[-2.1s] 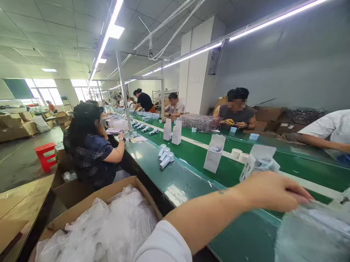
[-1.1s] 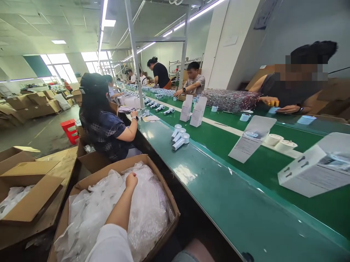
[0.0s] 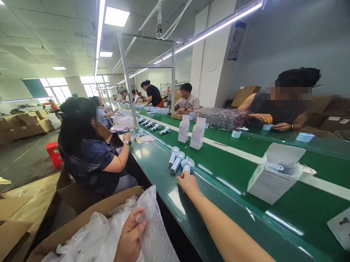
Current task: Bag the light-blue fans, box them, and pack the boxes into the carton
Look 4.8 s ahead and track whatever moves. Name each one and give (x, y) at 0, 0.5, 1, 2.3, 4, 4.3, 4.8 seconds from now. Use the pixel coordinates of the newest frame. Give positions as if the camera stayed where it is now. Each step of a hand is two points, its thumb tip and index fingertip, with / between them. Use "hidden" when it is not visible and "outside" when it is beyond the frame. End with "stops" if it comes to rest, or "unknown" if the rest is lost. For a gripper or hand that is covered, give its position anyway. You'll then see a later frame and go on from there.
light-blue handheld fan: (186, 168) outside outside hidden hidden hidden hidden
bubble wrap bag: (153, 226) (212, 212) (228, 227) outside hidden hidden hidden
bubble wrap bag: hidden hidden hidden hidden hidden (142, 209) (175, 187)
left hand: (145, 220)/(144, 209) (216, 213)/(216, 206) outside unknown
right hand: (177, 174)/(178, 176) outside outside unknown

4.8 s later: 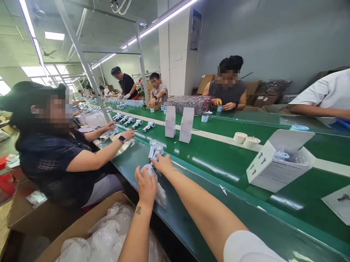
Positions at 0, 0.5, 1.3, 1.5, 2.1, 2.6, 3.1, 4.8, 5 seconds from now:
light-blue handheld fan: (158, 153) (159, 150) outside outside outside outside outside outside outside
bubble wrap bag: (155, 186) (162, 190) (173, 203) (174, 222) (229, 228) (216, 229) (227, 246) (313, 261) (313, 261)
left hand: (151, 173)/(148, 169) (167, 200)/(173, 195) (194, 232)/(197, 236) outside outside outside unknown
right hand: (152, 159)/(157, 155) (152, 156)/(155, 155) outside outside/(234, 261) unknown

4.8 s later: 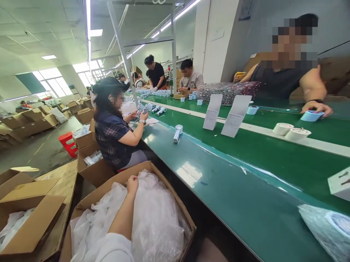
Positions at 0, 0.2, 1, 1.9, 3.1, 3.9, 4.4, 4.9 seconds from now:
light-blue handheld fan: (178, 133) (178, 133) (180, 135) outside outside outside outside outside
bubble wrap bag: hidden hidden (147, 171) (259, 205) outside outside outside outside

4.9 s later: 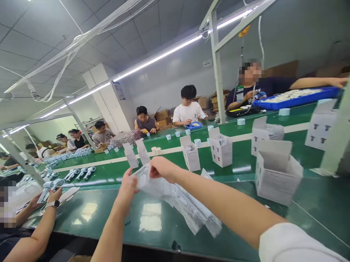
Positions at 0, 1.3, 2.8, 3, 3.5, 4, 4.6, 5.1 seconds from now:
light-blue handheld fan: (179, 198) (179, 198) (180, 205) (172, 203) (126, 147) (135, 150) hidden hidden
bubble wrap bag: (179, 198) (179, 198) (180, 205) (172, 203) (126, 147) (135, 150) hidden hidden
light-blue handheld fan: (155, 182) (157, 152) hidden hidden hidden hidden hidden hidden
bubble wrap bag: (155, 182) (157, 151) hidden hidden hidden hidden hidden hidden
left hand: (138, 176)/(134, 168) (149, 151)/(153, 155) (192, 219)/(199, 212) (176, 210)/(182, 202) (122, 145)/(117, 144) (130, 149)/(131, 145) (138, 156)/(143, 151) (170, 188)/(173, 188)
right hand: (144, 168)/(148, 173) (163, 164)/(163, 152) (164, 156)/(161, 146) (155, 155)/(151, 154) (143, 154)/(140, 150) (145, 162)/(145, 159) (145, 162)/(143, 152) (148, 150)/(144, 145)

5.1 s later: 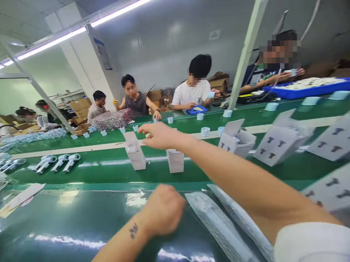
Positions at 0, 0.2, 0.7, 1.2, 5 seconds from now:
light-blue handheld fan: (219, 227) (224, 229) (207, 208) outside hidden
bubble wrap bag: (219, 227) (224, 229) (207, 208) outside hidden
white product box: (331, 200) (331, 200) (331, 200) (341, 222) hidden
left hand: (181, 209)/(183, 205) outside/(243, 248) (219, 231)/(235, 216) outside unknown
right hand: (145, 143)/(138, 134) (240, 105)/(225, 87) outside outside unknown

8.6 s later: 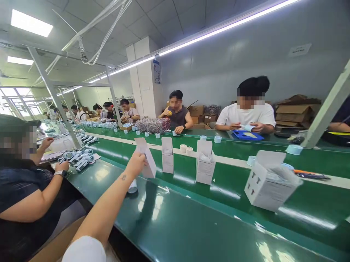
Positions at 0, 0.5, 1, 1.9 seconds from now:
light-blue handheld fan: (133, 186) (133, 186) (122, 195) outside
white product box: (146, 159) (141, 150) (139, 155) (139, 155)
left hand: (144, 162)/(144, 163) (140, 153)/(142, 149) (122, 204)/(118, 201) outside

